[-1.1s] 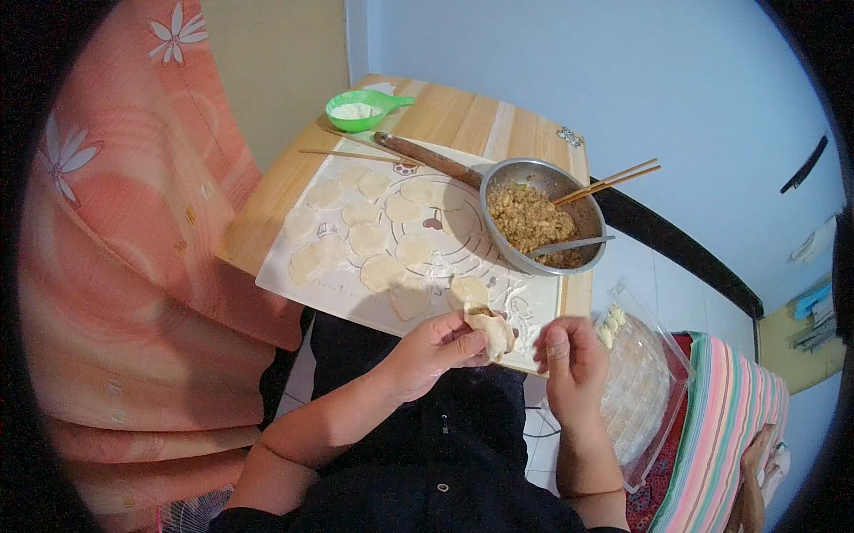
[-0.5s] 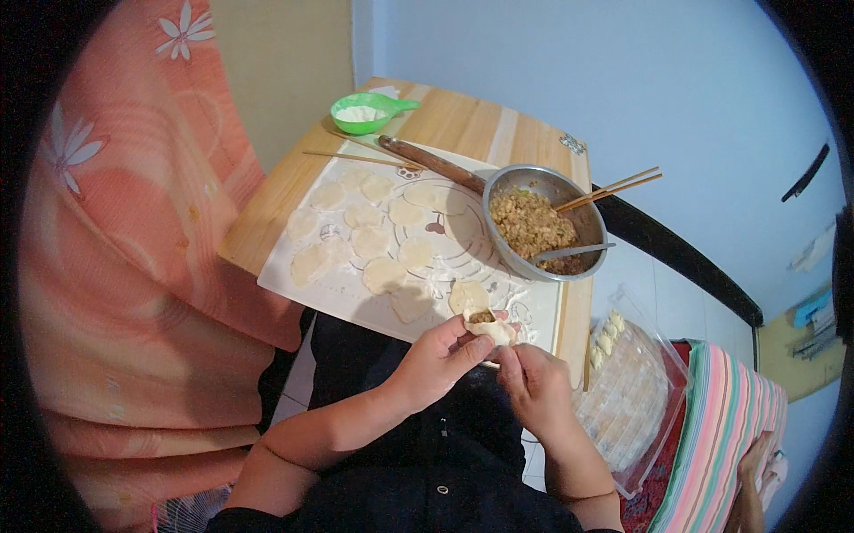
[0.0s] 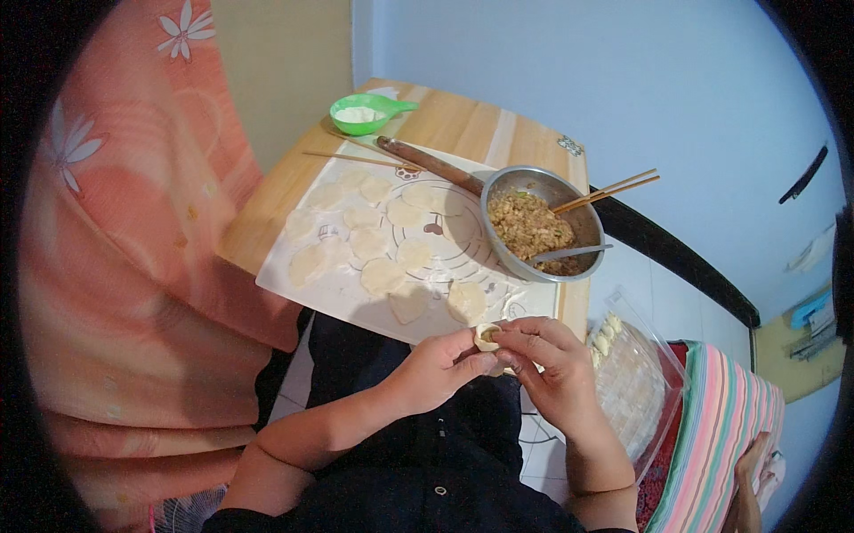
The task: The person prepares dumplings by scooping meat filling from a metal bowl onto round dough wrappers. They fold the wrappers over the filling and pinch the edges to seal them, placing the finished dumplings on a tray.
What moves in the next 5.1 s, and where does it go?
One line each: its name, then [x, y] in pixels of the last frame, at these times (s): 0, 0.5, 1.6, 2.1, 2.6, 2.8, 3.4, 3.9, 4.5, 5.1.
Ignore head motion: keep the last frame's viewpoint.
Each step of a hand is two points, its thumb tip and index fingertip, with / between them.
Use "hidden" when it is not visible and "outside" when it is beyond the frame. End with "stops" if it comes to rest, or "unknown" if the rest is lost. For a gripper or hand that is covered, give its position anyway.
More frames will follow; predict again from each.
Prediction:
filled dough dumpling: [490, 344] [496, 352] [492, 359] [491, 360] [488, 364] [489, 361] [485, 353] [479, 351] [483, 356] [488, 347]
left hand: [494, 360]/[504, 343] [494, 359]/[504, 344] [489, 365]/[503, 354] [491, 362]/[504, 357] [485, 357]/[499, 346] [485, 354]/[499, 345] [481, 343]/[494, 319] [474, 333]/[490, 320] [477, 342]/[493, 324] [481, 346]/[490, 320]
right hand: [506, 357]/[503, 334] [508, 353]/[510, 339] [506, 354]/[509, 341] [506, 351]/[508, 328] [504, 350]/[503, 329] [503, 344]/[501, 315] [508, 334]/[510, 291] [496, 338]/[496, 303] [501, 344]/[492, 314] [502, 344]/[505, 311]

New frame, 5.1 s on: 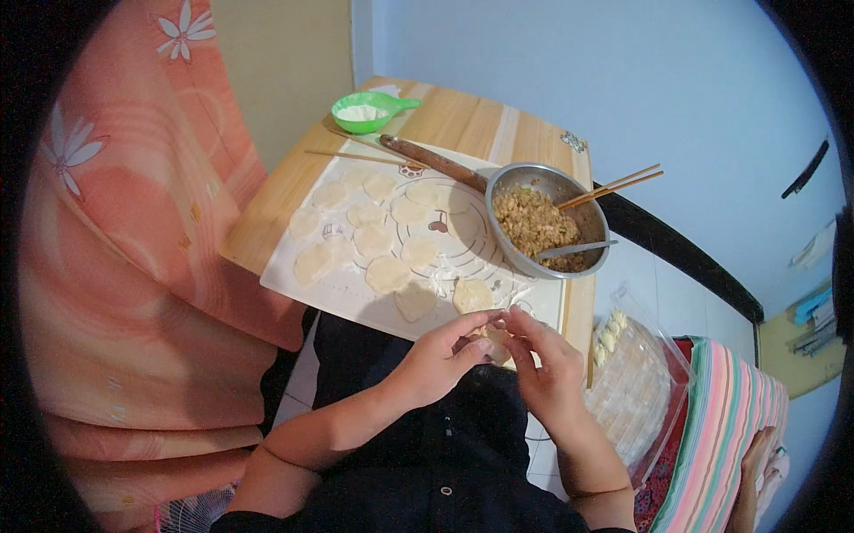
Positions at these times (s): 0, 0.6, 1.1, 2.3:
left hand: [487, 343]/[496, 317] [488, 345]/[499, 316] [490, 348]/[498, 315] [502, 362]/[511, 338]
right hand: [509, 340]/[512, 308] [507, 346]/[514, 310] [505, 341]/[517, 308] [524, 350]/[534, 324]

